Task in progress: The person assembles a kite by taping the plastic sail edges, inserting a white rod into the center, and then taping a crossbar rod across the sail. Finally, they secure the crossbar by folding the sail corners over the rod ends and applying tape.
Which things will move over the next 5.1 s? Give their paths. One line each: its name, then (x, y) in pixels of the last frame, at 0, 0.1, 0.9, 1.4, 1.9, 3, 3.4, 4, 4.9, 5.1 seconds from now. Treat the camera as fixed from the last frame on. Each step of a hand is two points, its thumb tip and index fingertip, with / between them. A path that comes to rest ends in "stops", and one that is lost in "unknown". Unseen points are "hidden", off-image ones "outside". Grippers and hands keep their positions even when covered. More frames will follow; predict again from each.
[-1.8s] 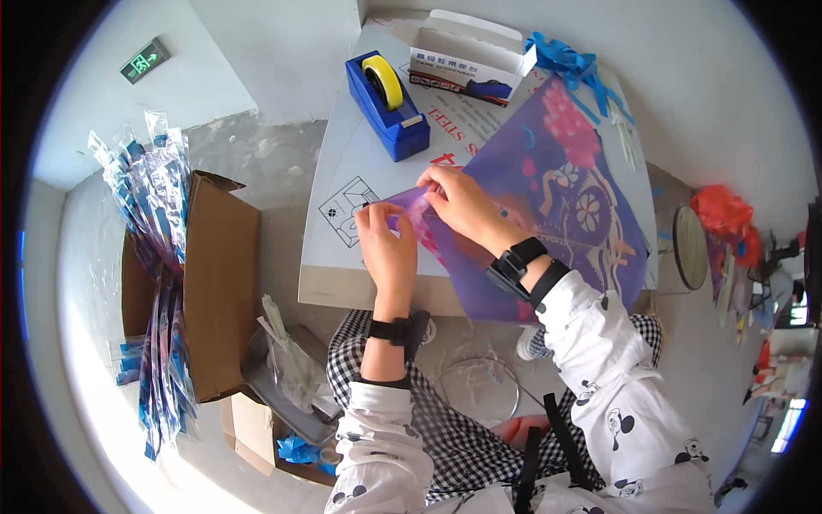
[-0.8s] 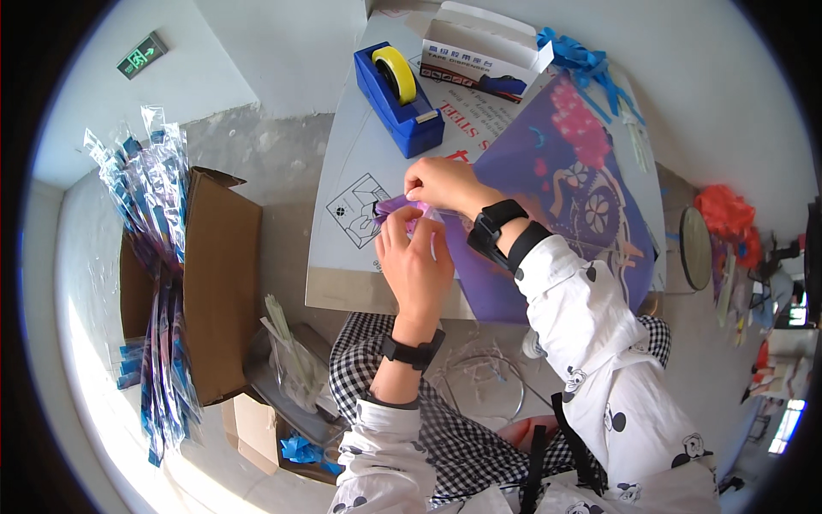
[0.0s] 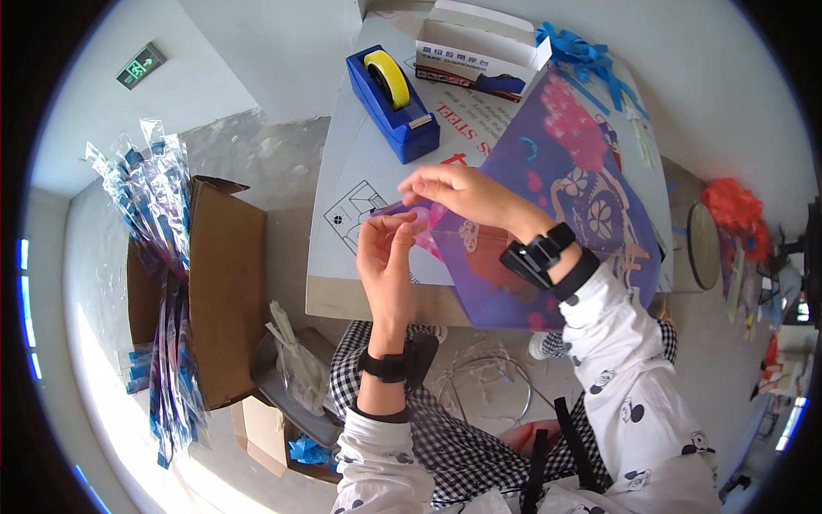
purple princess kite sail: (555, 212) (558, 208) (569, 193) (554, 193) (553, 193) (551, 193) (549, 193) (546, 197) (554, 207) (544, 228)
left hand: (403, 222)/(405, 222) (395, 218)/(401, 221) (419, 140)/(413, 148) (414, 121)/(404, 123) (421, 121)/(408, 125) (418, 117)/(409, 123) (419, 120)/(408, 124) (420, 118)/(410, 123) (417, 116)/(407, 120) (395, 106)/(383, 112)
right hand: (415, 185)/(407, 192) (419, 202)/(417, 215) (440, 166)/(456, 172) (427, 133)/(439, 146) (427, 130)/(437, 148) (431, 129)/(437, 146) (430, 130)/(435, 146) (432, 131)/(434, 146) (450, 136)/(450, 141) (497, 132)/(487, 121)

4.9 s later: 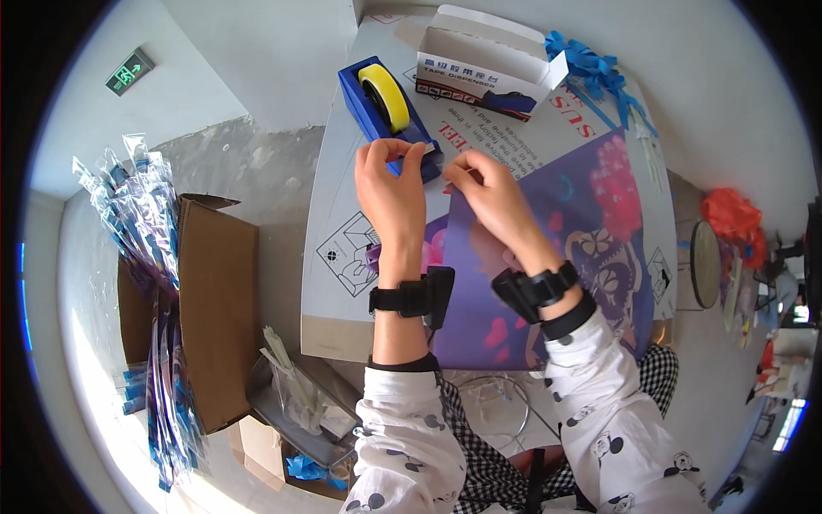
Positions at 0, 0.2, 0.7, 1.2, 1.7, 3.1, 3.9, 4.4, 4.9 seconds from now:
purple princess kite sail: (560, 247) (552, 276) (730, 363) (733, 384) (543, 351) (488, 342) (490, 351) (492, 346) (492, 342)
left hand: (413, 146)/(402, 150) (389, 137)/(375, 144) (605, 294)/(626, 147) (593, 456)/(692, 508) (498, 479)/(496, 474) (513, 440)/(508, 430) (519, 442)/(514, 424) stops
right hand: (450, 168)/(450, 172) (505, 173)/(494, 159) unknown

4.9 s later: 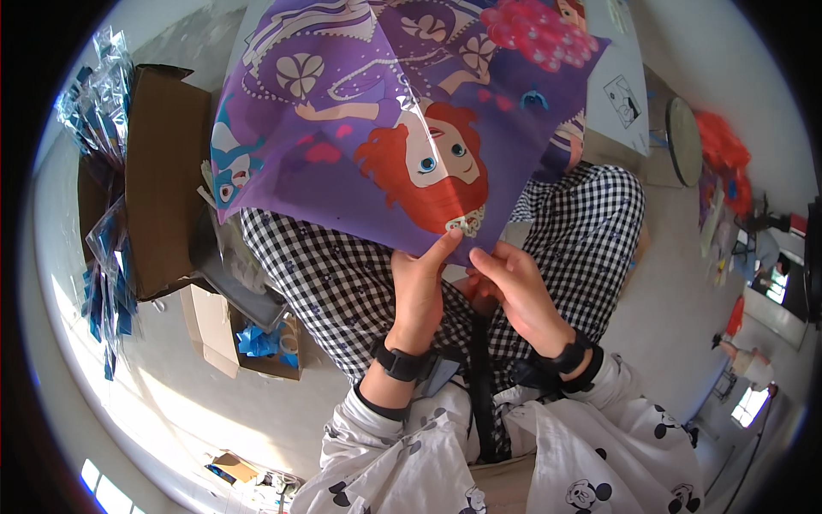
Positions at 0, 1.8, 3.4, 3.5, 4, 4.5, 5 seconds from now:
purple princess kite sail: (408, 96) (441, 82) (441, 61) (441, 55) (499, 55) (408, 64) (394, 71)
left hand: (455, 231)/(445, 215) (476, 236)/(485, 235) (518, 270)/(530, 217) (517, 264)/(534, 213) (407, 227)/(407, 196) (447, 236)/(442, 226) (472, 221)/(461, 214)
right hand: (473, 254)/(470, 256) (503, 257)/(504, 260) (539, 183)/(598, 125) (540, 180)/(597, 122) (620, 165)/(638, 167) outside outside

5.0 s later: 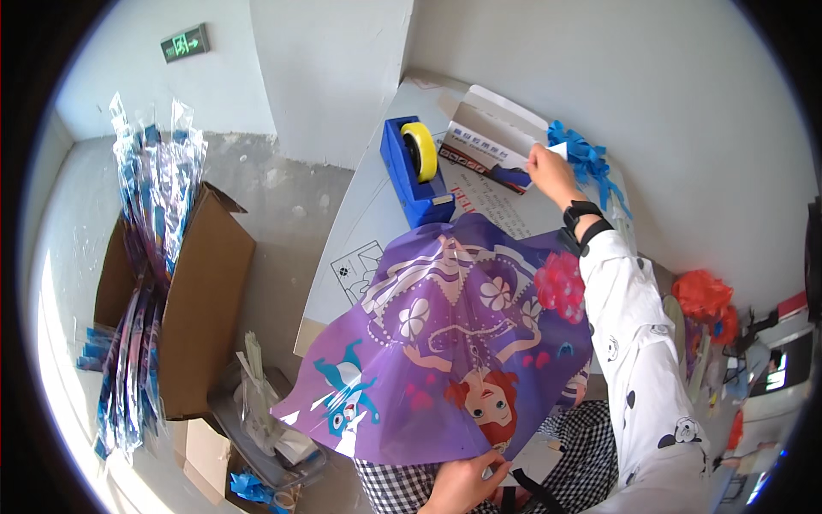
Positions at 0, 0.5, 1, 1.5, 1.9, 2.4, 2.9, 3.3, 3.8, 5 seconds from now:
purple princess kite sail: (462, 341) (459, 342) (456, 342) (454, 344) (454, 342) (458, 341) (485, 349) (485, 354) (485, 352) (476, 350)
left hand: (510, 464)/(502, 458) (513, 463)/(505, 455) (510, 463)/(504, 457) (511, 463)/(503, 461) (510, 462)/(502, 460) (507, 451)/(496, 454) (481, 463)/(472, 468) (502, 454)/(498, 451) (503, 453)/(499, 448) (507, 448)/(492, 439)
right hand: (527, 164)/(534, 162) (532, 160)/(535, 143) (436, 176)/(439, 185) (437, 170)/(444, 176) (447, 201)/(449, 209) (461, 221)/(465, 225) (601, 404)/(608, 382) (555, 474)/(561, 471) (521, 461)/(533, 460) (535, 475)/(529, 479)

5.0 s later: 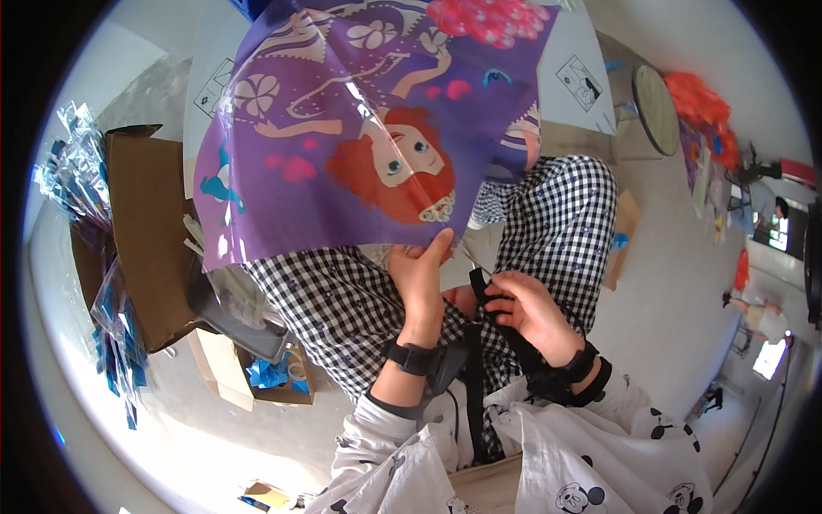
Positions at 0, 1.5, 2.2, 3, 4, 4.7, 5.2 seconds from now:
purple princess kite sail: (366, 113) (362, 107) (562, 183) (557, 113) (472, 94) (459, 94) (461, 94)
left hand: (448, 230)/(430, 223) (444, 246)/(440, 247) (589, 309)/(738, 242) (369, 52)/(352, 53) (442, 136)/(437, 84) (338, 130)/(297, 115) (340, 125)/(325, 131)
right hand: (499, 267)/(495, 275) (468, 236)/(471, 251) (596, 197)/(650, 150) outside (470, 272)/(450, 237) (562, 128)/(588, 122) (562, 124)/(581, 115)

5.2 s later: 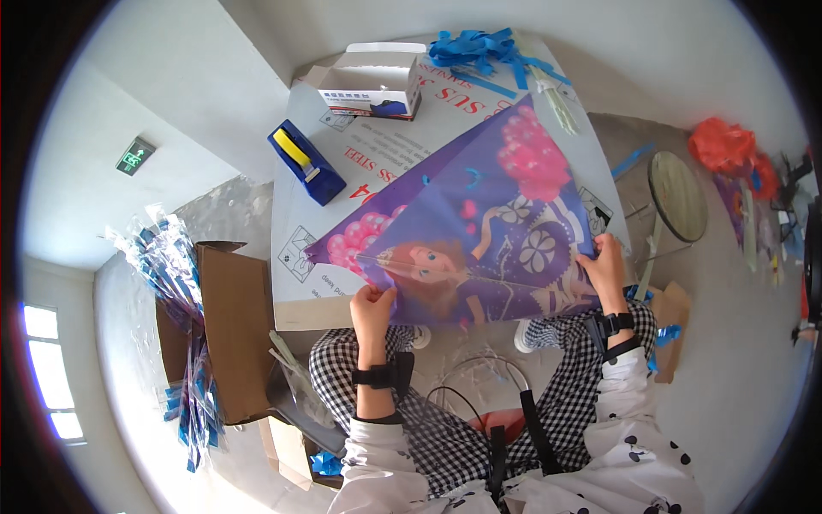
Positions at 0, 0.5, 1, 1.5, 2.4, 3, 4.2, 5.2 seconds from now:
purple princess kite sail: (482, 257) (489, 238) (466, 227) (471, 231) stops
open white cardboard box: (370, 84) (370, 84) (370, 84) (370, 84) (370, 84) (370, 84) (368, 86) (403, 256)
pair of thin white rods: hidden hidden hidden hidden (563, 99) (514, 234) (498, 206) (537, 199)
left hand: (391, 288)/(381, 291) (379, 161)/(371, 162) (479, 267)/(478, 225) (459, 270)/(459, 251) (450, 257)/(452, 246) (477, 247)/(499, 250) (360, 108)/(365, 100) (448, 287)/(440, 270)
right hand: (580, 255)/(596, 241) (597, 264)/(604, 271) (522, 309)/(536, 306) (579, 137)/(589, 135) (577, 130)/(579, 131) (529, 328)/(526, 330) (505, 247)/(495, 260) (533, 221)/(521, 229)

